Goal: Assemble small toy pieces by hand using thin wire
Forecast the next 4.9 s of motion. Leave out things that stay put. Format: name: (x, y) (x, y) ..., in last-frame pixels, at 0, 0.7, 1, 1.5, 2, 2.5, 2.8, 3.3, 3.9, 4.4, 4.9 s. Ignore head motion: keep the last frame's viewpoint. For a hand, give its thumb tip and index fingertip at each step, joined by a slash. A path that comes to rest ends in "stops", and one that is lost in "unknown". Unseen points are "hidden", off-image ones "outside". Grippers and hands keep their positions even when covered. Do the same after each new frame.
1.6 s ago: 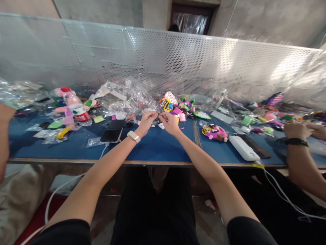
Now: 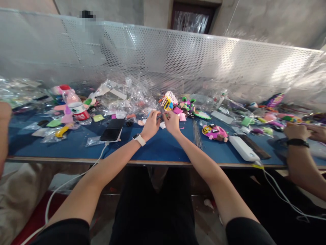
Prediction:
left hand: (159, 119)/(162, 114) (163, 120)/(161, 115) (162, 120)/(160, 114) (163, 118)/(160, 118) (160, 115)/(158, 119) (161, 115)/(160, 116) (161, 116)/(161, 117) (160, 115)/(160, 114) (162, 115)/(162, 118) (159, 118)/(159, 119) (161, 118)/(159, 118)
right hand: (162, 113)/(163, 115) (159, 116)/(159, 117) (160, 115)/(160, 116) (160, 114)/(160, 117) (158, 119)/(157, 119) (160, 112)/(163, 117) (159, 112)/(163, 117) (160, 111)/(163, 116) (160, 115)/(161, 116) stops

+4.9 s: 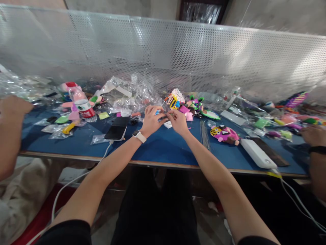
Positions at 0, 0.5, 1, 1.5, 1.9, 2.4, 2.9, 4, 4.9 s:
left hand: (167, 117)/(165, 117) (164, 111)/(165, 115) (165, 111)/(163, 114) (166, 115)/(169, 114) (168, 115)/(166, 119) (167, 118)/(165, 118) (170, 119)/(165, 117) (166, 113)/(161, 118) (166, 113)/(166, 112)

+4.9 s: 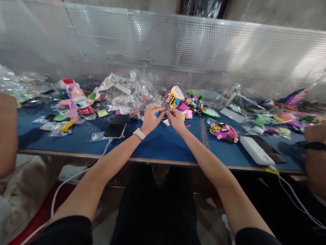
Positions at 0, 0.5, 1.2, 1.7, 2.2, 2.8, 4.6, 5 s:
left hand: (165, 111)/(165, 110) (166, 113)/(165, 114) (169, 114)/(167, 115) (167, 114)/(163, 109) (167, 116)/(164, 110) (166, 116)/(164, 118) (166, 110)/(164, 111) (164, 112)/(167, 110)

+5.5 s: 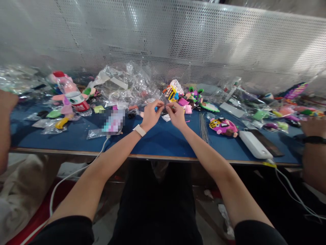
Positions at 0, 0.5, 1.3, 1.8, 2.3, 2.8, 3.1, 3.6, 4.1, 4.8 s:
small brown toy piece: (165, 106) (164, 108) (164, 109) (164, 108) (162, 111) (162, 113) (162, 113) (162, 112) stops
left hand: (164, 107)/(164, 105) (164, 109)/(163, 105) (167, 109)/(162, 113) (165, 109)/(164, 107) (163, 106)/(162, 110) (164, 110)/(162, 114) (164, 111)/(162, 115) (164, 109)/(161, 110) (165, 110)/(164, 112) (165, 114)/(161, 116)
right hand: (166, 105)/(166, 107) (165, 107)/(165, 108) (165, 107)/(165, 109) (165, 107)/(165, 109) (164, 108)/(164, 110) (163, 111)/(163, 112) stops

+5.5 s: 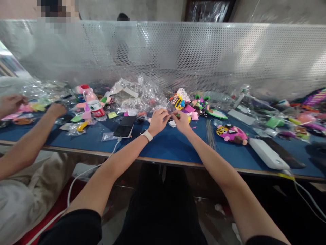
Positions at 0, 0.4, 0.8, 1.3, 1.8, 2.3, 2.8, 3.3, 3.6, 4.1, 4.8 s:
left hand: (171, 115)/(170, 118) (169, 113)/(168, 117) (169, 114)/(168, 114) (172, 117)/(171, 118) (169, 121)/(170, 121) (170, 119)/(167, 119) (169, 118)/(169, 117) (170, 120)/(170, 119) (168, 119)/(169, 117) (169, 114)/(168, 115) (173, 121)/(172, 120)

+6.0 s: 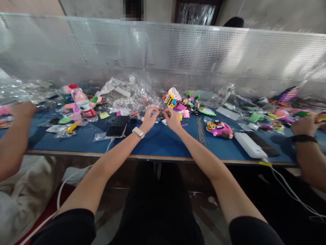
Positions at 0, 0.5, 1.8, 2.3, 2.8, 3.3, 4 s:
left hand: (159, 111)/(159, 113) (161, 114)/(162, 115) (162, 113)/(162, 114) (161, 112)/(162, 113) (165, 114)/(163, 118) stops

